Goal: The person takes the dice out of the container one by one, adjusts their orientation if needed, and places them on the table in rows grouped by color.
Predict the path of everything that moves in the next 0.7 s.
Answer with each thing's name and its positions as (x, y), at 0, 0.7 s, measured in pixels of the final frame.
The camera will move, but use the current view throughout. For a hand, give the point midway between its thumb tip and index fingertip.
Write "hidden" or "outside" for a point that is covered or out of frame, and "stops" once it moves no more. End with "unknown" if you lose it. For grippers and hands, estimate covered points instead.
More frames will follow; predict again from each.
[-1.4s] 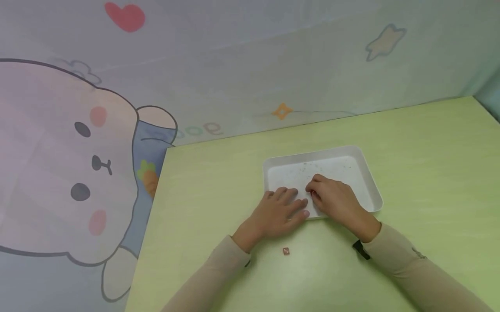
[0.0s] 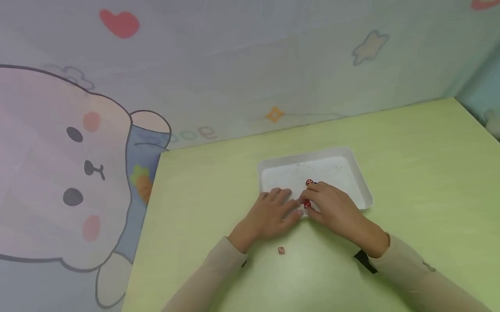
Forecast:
red die: (307, 205) (302, 234)
right hand: (300, 204) (295, 231)

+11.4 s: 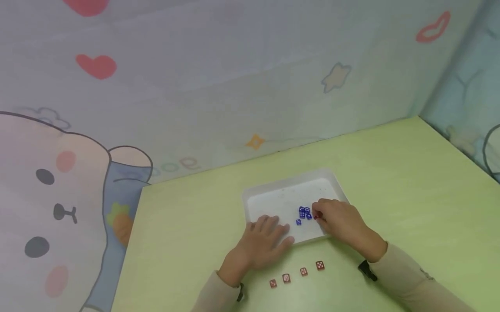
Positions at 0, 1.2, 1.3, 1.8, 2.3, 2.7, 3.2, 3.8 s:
small red die: (316, 216) (333, 242) (334, 245) (337, 256) stops
right hand: (311, 215) (325, 240) (326, 244) (329, 253) (330, 254) (325, 249) (311, 223) unknown

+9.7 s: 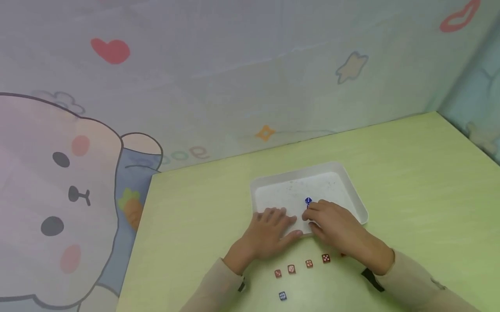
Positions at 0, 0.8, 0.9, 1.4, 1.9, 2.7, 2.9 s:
blue die: hidden (313, 210) (315, 211) (317, 214) (315, 212) (312, 250) hidden
right hand: (304, 217) (307, 208) (308, 209) (311, 211) (308, 208) (303, 246) unknown

